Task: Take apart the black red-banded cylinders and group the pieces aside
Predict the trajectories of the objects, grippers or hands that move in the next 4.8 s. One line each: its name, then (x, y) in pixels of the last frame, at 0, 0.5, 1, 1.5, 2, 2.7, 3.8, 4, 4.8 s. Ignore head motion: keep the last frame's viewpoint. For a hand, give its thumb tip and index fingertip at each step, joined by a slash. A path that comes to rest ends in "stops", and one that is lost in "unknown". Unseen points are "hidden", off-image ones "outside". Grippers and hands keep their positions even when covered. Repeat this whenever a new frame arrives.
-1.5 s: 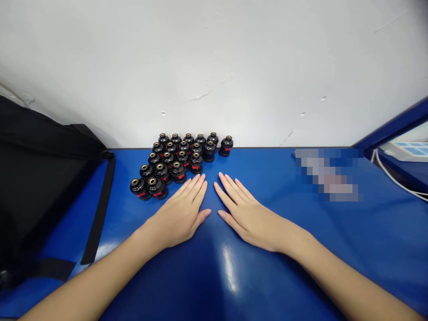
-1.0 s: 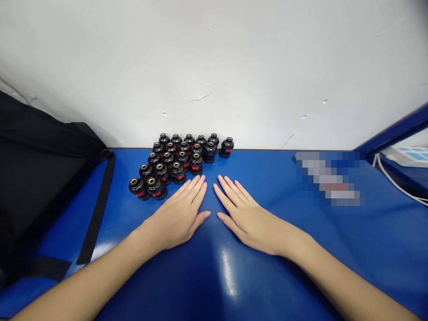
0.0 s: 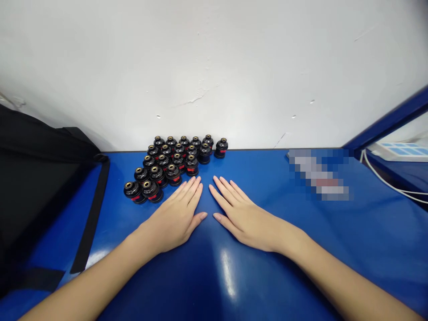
black cylinder body with red band: (221, 149) (221, 149) (221, 149) (221, 149) (220, 148) (222, 191) (212, 195) stops
black domed cap with brass insert: (223, 143) (223, 143) (223, 143) (223, 143) (221, 143) (224, 185) (200, 195) stops
left hand: (207, 214)/(205, 186) (206, 214)/(205, 186) (206, 215)/(205, 187) (207, 215)/(206, 186) (207, 215)/(205, 187) (207, 215)/(207, 187) (205, 203)/(210, 188) stops
right hand: (215, 215)/(207, 186) (215, 215)/(209, 187) (215, 215)/(209, 187) (217, 206)/(211, 183) (221, 153)/(216, 140) (219, 200)/(218, 187) (217, 203)/(211, 194) stops

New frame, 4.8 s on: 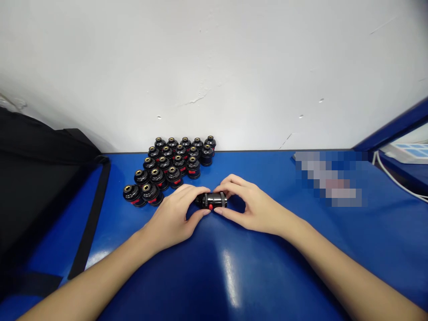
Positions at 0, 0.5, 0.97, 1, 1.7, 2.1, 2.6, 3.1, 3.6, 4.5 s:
black cylinder body with red band: (214, 201) (213, 198) (212, 196) (212, 196) (213, 198) (214, 199) (218, 201) (228, 201) (225, 201) (222, 197)
black plastic ring: (223, 200) (222, 199) (222, 197) (222, 196) (222, 198) (222, 198) (227, 200) (236, 199) (234, 201) (230, 198)
black domed cap with brass insert: (201, 201) (200, 198) (199, 195) (199, 195) (200, 198) (200, 200) (205, 201) (214, 199) (212, 201) (209, 197)
left hand: (206, 208)/(211, 193) (205, 207)/(210, 192) (204, 206)/(209, 190) (204, 206)/(209, 190) (204, 207)/(209, 191) (204, 207)/(209, 192) (208, 208)/(213, 193) (220, 207)/(223, 193) (218, 212)/(220, 193) (218, 205)/(217, 193)
right hand: (219, 208)/(214, 199) (219, 209)/(216, 194) (218, 207)/(216, 192) (218, 207)/(216, 192) (218, 209)/(216, 194) (219, 213)/(217, 194) (223, 213)/(224, 198) (233, 213)/(233, 198) (230, 214)/(228, 197) (229, 199)/(226, 189)

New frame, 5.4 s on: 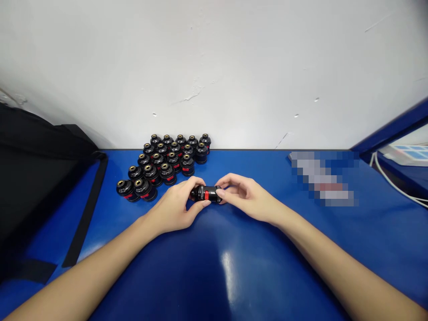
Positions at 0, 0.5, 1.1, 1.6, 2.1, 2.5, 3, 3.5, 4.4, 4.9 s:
right hand: (216, 193)/(217, 190) (218, 205)/(218, 189) (216, 193)/(215, 188) (214, 200)/(213, 185) (215, 197)/(212, 182) (216, 193)/(212, 183) (218, 188)/(213, 185) (216, 194)/(213, 185) (218, 190)/(212, 183) (218, 196)/(214, 183)

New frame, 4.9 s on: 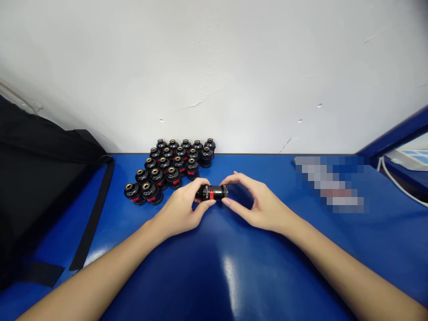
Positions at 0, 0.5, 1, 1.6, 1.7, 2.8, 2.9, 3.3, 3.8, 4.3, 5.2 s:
black plastic ring: (225, 191) (226, 193) (226, 192) (227, 193) (225, 189) (226, 192) (225, 189) (231, 183) (235, 176) (234, 157) (233, 156)
left hand: (213, 201)/(213, 190) (213, 202)/(213, 191) (213, 202)/(212, 190) (212, 201)/(212, 189) (212, 200)/(211, 190) (213, 201)/(213, 189) (213, 199)/(211, 191) (210, 192)/(207, 192) (211, 194)/(209, 193) stops
right hand: (224, 199)/(221, 187) (222, 204)/(216, 185) (222, 200)/(216, 181) (227, 189)/(217, 187) (224, 194)/(218, 186) (224, 191)/(217, 186) (223, 195)/(218, 187) (228, 189)/(232, 187) (237, 179)/(232, 183) (237, 159)/(232, 164) (215, 184)/(215, 194)

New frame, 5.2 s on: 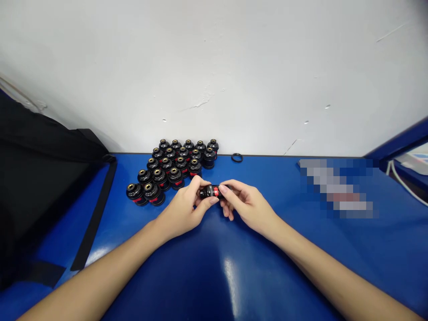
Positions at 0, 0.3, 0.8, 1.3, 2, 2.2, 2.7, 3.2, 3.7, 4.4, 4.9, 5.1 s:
black cylinder body with red band: (217, 191) (216, 191) (221, 191) (218, 195) (221, 192) (222, 190) (223, 189) (224, 189) (223, 190) (222, 191) (229, 185) (231, 185)
left hand: (216, 197)/(211, 192) (216, 197)/(211, 194) (216, 192)/(210, 193) (209, 183)/(197, 196) (211, 186)/(211, 190) (217, 197)/(214, 177) (215, 194)/(213, 180) (214, 194)/(215, 179) (214, 192)/(215, 179) (213, 189)/(211, 180) (214, 194)/(212, 179) (213, 194)/(213, 180)
right hand: (219, 186)/(219, 196) (217, 189)/(214, 193) (218, 193)/(213, 190) (218, 205)/(212, 192) (221, 201)/(218, 188) (220, 198)/(221, 186) (222, 198)/(223, 187) (222, 198)/(223, 187) (222, 199)/(224, 189) (221, 199)/(219, 184) (230, 192)/(221, 173) (231, 188)/(220, 177)

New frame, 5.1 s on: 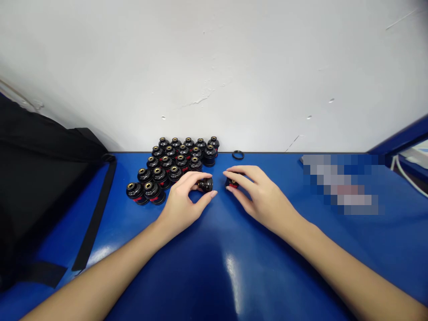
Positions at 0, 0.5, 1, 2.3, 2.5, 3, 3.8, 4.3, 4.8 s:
black cylinder body with red band: (232, 183) (261, 164) (266, 155) (269, 152) (269, 152) (269, 152) (267, 154) (263, 150) (265, 149)
black domed cap with brass insert: (206, 185) (209, 187) (214, 193) (242, 170) (247, 165) (250, 154) (249, 155) (249, 155) hidden
left hand: (214, 192)/(214, 178) (216, 196)/(214, 180) (218, 203)/(217, 188) (218, 203)/(216, 184) (217, 202)/(216, 184) (218, 201)/(218, 184) (218, 200)/(218, 185) (217, 200)/(217, 184) (216, 196)/(216, 181)
right hand: (232, 186)/(221, 175) (266, 162)/(256, 156) (265, 163)/(263, 146) (246, 179)/(240, 166) (249, 177)/(246, 162) (247, 172)/(247, 157) (254, 165)/(263, 147) (252, 167)/(262, 147) (243, 171)/(236, 150)

